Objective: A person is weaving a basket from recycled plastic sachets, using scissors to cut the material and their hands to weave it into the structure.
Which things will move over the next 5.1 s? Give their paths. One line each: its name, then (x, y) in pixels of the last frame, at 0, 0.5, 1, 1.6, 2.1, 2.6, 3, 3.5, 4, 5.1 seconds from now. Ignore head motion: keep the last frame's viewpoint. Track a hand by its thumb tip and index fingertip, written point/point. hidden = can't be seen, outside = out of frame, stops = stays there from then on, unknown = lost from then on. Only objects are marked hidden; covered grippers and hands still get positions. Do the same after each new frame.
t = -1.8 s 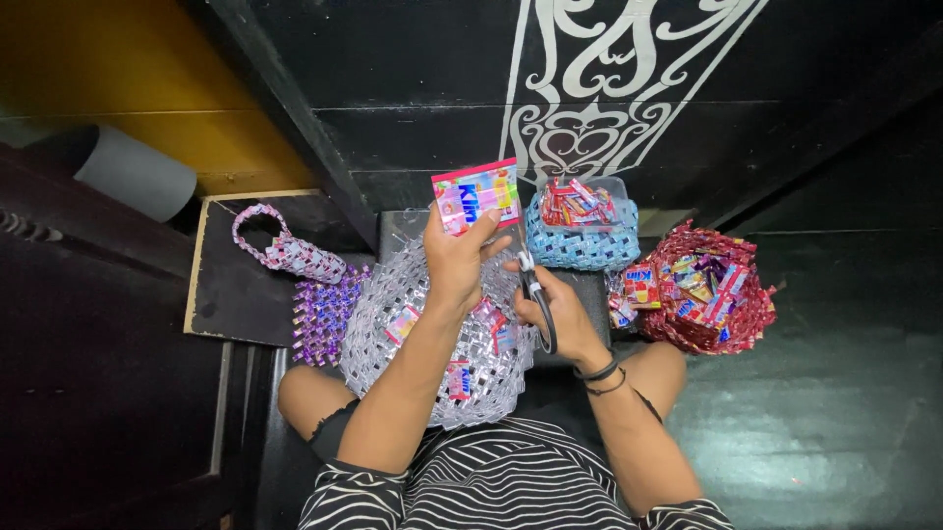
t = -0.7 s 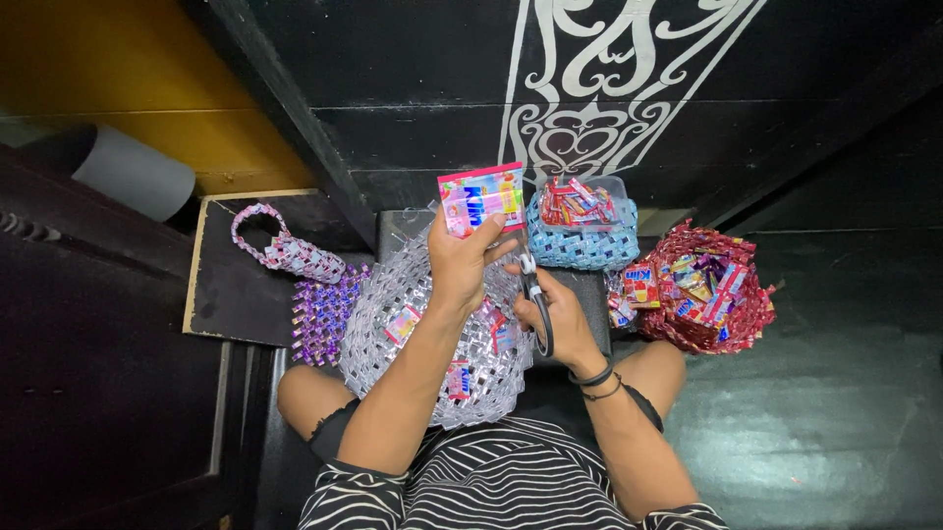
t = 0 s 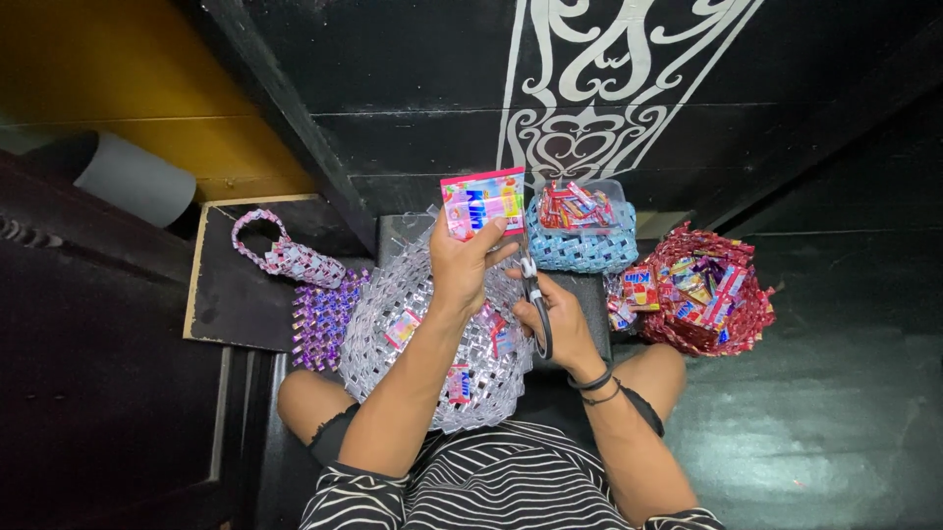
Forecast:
black and white scissors: (530, 274) (533, 273) (541, 271) (554, 265) (567, 255) (590, 225) (588, 223) (589, 224) (636, 181) (605, 161)
pink Klin sachet: (483, 205) (487, 208) (498, 213) (514, 213) (533, 207) (562, 182) (559, 183) (560, 187) (563, 184) (518, 224)
left hand: (506, 220)/(479, 205) (508, 226)/(482, 210) (519, 231)/(493, 216) (534, 233)/(510, 218) (550, 230)/(528, 212) (552, 189)/(547, 185) (551, 187)/(546, 187) (552, 193)/(548, 192) (556, 192)/(549, 190) (483, 213)/(491, 203)
right hand: (511, 306)/(510, 278) (515, 309)/(515, 277) (522, 302)/(521, 278) (533, 293)/(534, 276) (550, 275)/(547, 263) (572, 239)/(569, 232) (570, 236)/(569, 232) (572, 236)/(575, 234) (586, 207)/(607, 185) (542, 207)/(570, 159)

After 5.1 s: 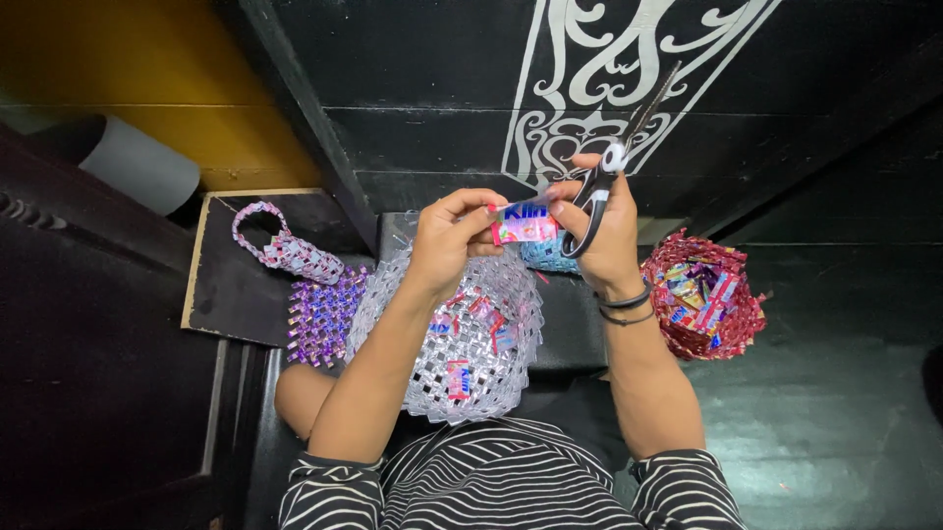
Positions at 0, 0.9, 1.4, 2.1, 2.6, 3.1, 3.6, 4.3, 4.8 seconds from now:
black and white scissors: (611, 162) (581, 165) (584, 162) (578, 168) (578, 170) (576, 171) (566, 177) (548, 188) (567, 193)
pink Klin sachet: (525, 221) (515, 215) (507, 214) (507, 214) (508, 217) (508, 220) (505, 221) (514, 229) (507, 234)
left hand: (491, 209)/(499, 200) (498, 215)/(491, 184) (506, 225)/(500, 198) (505, 230)/(495, 204) (501, 227)/(493, 210) (501, 228)/(491, 210) (505, 237)/(498, 215) (518, 217)/(516, 211) (500, 231)/(494, 222)
right hand: (549, 205)/(578, 160) (537, 213)/(554, 175) (534, 212)/(557, 172) (536, 217)/(556, 176) (536, 216)/(557, 178) (536, 218)/(555, 180) (533, 221)/(550, 182) (521, 234)/(533, 191) (530, 233)/(548, 196)

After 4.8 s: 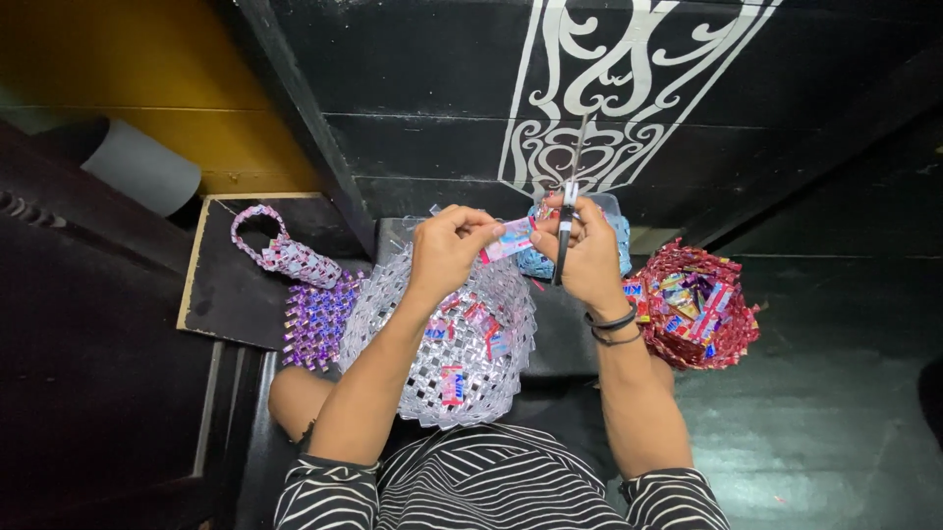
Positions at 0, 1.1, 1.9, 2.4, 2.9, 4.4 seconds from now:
black and white scissors: (569, 199) (568, 200) (557, 210) (576, 206) (590, 206) (606, 200)
pink Klin sachet: (508, 238) (504, 242) (507, 249) (500, 235) (511, 234) (529, 216)
right hand: (531, 237)/(550, 201) (528, 234)/(548, 198) (526, 246)/(543, 213) (527, 241)/(549, 212) (534, 234)/(558, 208) (556, 220)/(576, 208)

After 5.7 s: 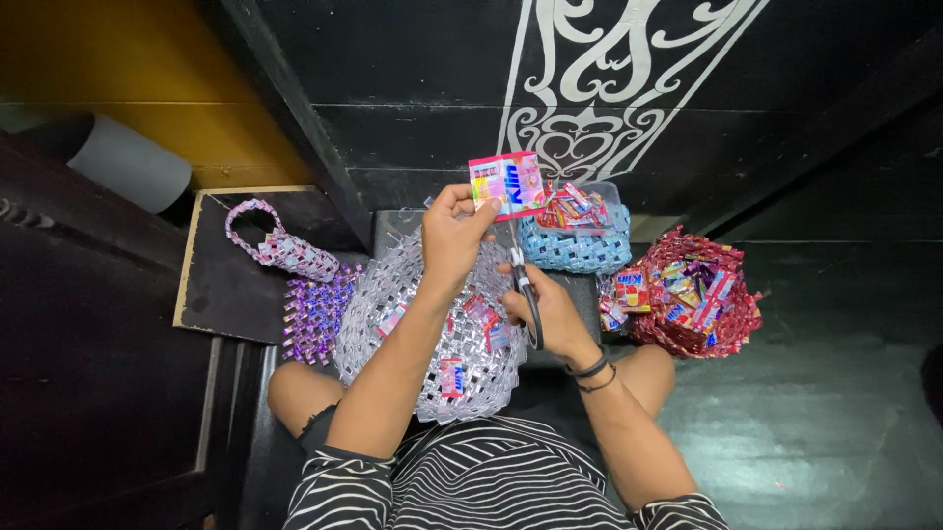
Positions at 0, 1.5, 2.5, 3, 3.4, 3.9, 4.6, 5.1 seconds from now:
black and white scissors: (519, 264) (522, 264) (521, 264) (517, 268) (517, 268) (512, 272) (497, 282) (484, 296)
pink Klin sachet: (507, 185) (506, 191) (500, 189) (491, 197) (491, 204) (480, 209) (442, 240) (409, 279)
left hand: (497, 203)/(484, 192) (500, 206)/(486, 195) (501, 206)/(487, 196) (489, 190)/(487, 194) (491, 198)/(488, 201) (486, 203)/(484, 206) (471, 220)/(469, 223) (458, 242)/(458, 246)
right hand: (500, 296)/(501, 275) (507, 289)/(501, 278) (503, 291)/(501, 276) (500, 297)/(499, 280) (499, 299)/(497, 280) (496, 304)/(494, 282) (482, 313)/(481, 293) (472, 326)/(471, 308)

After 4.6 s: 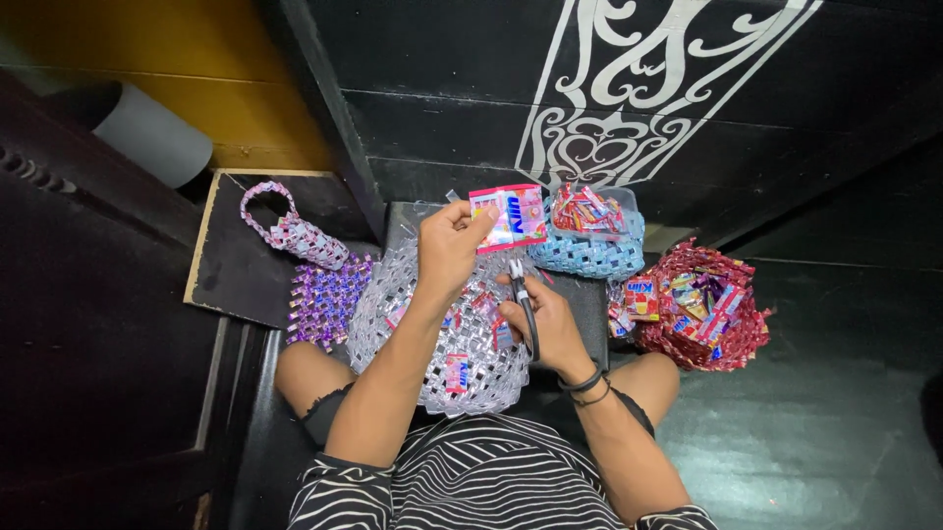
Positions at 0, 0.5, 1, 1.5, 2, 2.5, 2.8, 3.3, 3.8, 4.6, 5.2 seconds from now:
black and white scissors: (517, 275) (501, 291) (475, 308) (492, 300) (554, 288) (549, 317) (539, 313) (543, 339) stops
pink Klin sachet: (508, 218) (472, 256) (420, 292) (394, 310) (372, 333) (372, 333) (372, 333) (372, 333) (372, 333) hidden hidden
large silver woven basket: (441, 318) (441, 318) (441, 318) (441, 318) (439, 320) (416, 323) (395, 307) (391, 305) (401, 308) (468, 288) (468, 288)
left hand: (495, 211)/(493, 215) (480, 233)/(479, 237) (458, 254)/(455, 263) (447, 275)/(436, 268) (424, 274)/(416, 251) (337, 286)/(338, 272) (305, 285)/(304, 270) (305, 286)/(306, 279) (323, 281)/(320, 270) (482, 258)/(451, 223) (485, 268)/(476, 226)
right hand: (498, 306)/(498, 286) (488, 318)/(486, 300) (469, 331)/(469, 312) (488, 318)/(488, 299) (535, 310)/(556, 284) (558, 336)/(571, 319) (550, 336)/(564, 319) (491, 312)/(497, 298) (513, 258)/(520, 257) (531, 246)/(523, 246) (524, 257)/(536, 236)

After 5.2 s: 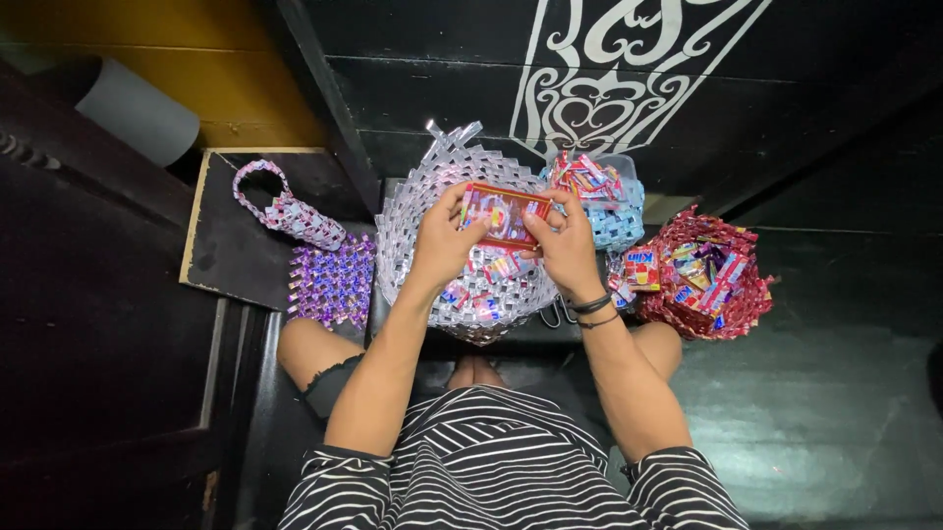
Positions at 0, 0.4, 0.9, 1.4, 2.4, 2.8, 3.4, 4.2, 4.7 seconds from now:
black and white scissors: (553, 303) (553, 303) (553, 303) (553, 303) (558, 286) (608, 277) (707, 261) (660, 150) (644, 170)
pink Klin sachet: (501, 224) (471, 203) (461, 246) (506, 236) stops
red Klin sachet: (505, 216) (520, 200) (515, 192) (534, 182) (545, 155) (550, 144) (574, 107) (571, 161) (558, 145)
left hand: (490, 225)/(480, 182) (459, 197)/(458, 191) (464, 196)/(478, 206) (533, 199)/(518, 206) (545, 179)/(532, 192) (545, 165)/(535, 176) (558, 131)/(561, 135) (569, 169)/(560, 178) (577, 167)/(557, 167)
right hand: (529, 214)/(540, 193) (549, 201)/(558, 200) (553, 205)/(545, 202) (569, 190)/(573, 189) (555, 277)/(561, 285) (625, 304)/(630, 285) (744, 307)/(731, 250) (599, 185)/(631, 168) (593, 205)/(618, 188)

